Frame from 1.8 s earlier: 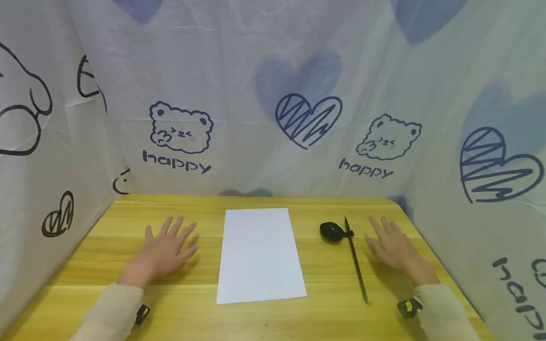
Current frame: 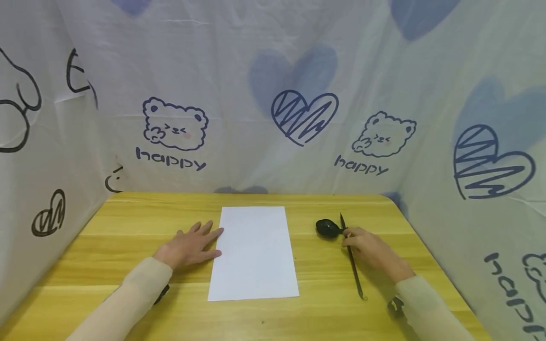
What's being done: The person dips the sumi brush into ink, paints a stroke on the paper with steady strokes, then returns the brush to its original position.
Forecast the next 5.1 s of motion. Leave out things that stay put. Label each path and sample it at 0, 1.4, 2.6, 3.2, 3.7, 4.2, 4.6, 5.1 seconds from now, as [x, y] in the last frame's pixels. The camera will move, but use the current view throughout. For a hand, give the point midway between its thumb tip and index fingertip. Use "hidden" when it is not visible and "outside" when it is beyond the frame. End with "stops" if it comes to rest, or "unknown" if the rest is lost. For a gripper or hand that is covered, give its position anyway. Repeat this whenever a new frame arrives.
black sumi brush: [352, 257] [352, 241] [340, 197] [336, 194] [341, 192] [345, 191] stops
right hand: [342, 242] [343, 231] [332, 201] [326, 197] [330, 195] stops

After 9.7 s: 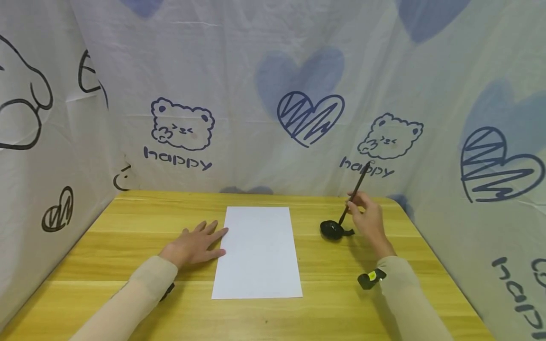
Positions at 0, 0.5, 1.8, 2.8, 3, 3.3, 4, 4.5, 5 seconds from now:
black sumi brush: [353, 195] [353, 197] [305, 185] [269, 192] [261, 196] [256, 197] [250, 202] stops
right hand: [342, 198] [342, 199] [296, 189] [262, 196] [254, 199] [250, 201] [244, 206] stops

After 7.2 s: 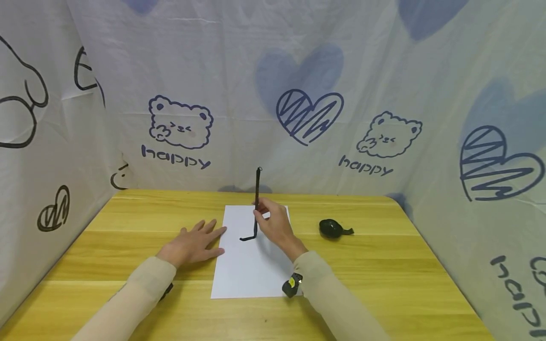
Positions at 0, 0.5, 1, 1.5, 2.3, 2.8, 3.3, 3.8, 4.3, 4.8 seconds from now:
black sumi brush: [257, 203] [261, 202] [265, 201] [268, 202] stops
right hand: [252, 206] [256, 206] [260, 205] [264, 205] stops

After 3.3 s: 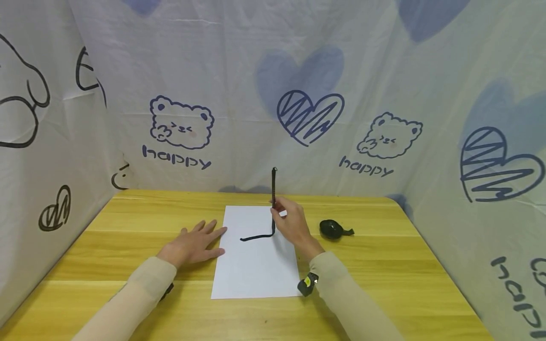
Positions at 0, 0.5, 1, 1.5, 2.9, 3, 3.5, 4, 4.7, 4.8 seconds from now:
black sumi brush: [274, 202] [271, 202] [271, 202] [271, 202] [293, 184] [298, 184] [336, 188] [356, 202] [361, 230] [361, 232]
right hand: [269, 204] [267, 205] [267, 206] [267, 205] [284, 190] [289, 190] [324, 193] [340, 204] [349, 224] [349, 225]

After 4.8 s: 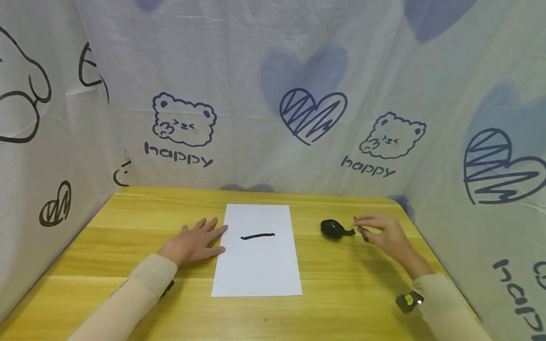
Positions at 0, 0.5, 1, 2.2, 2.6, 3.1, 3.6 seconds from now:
black sumi brush: [362, 232] [359, 242] [355, 248] [351, 258] [349, 261] [348, 262] hidden
right hand: [351, 225] [349, 235] [346, 240] [343, 247] stops

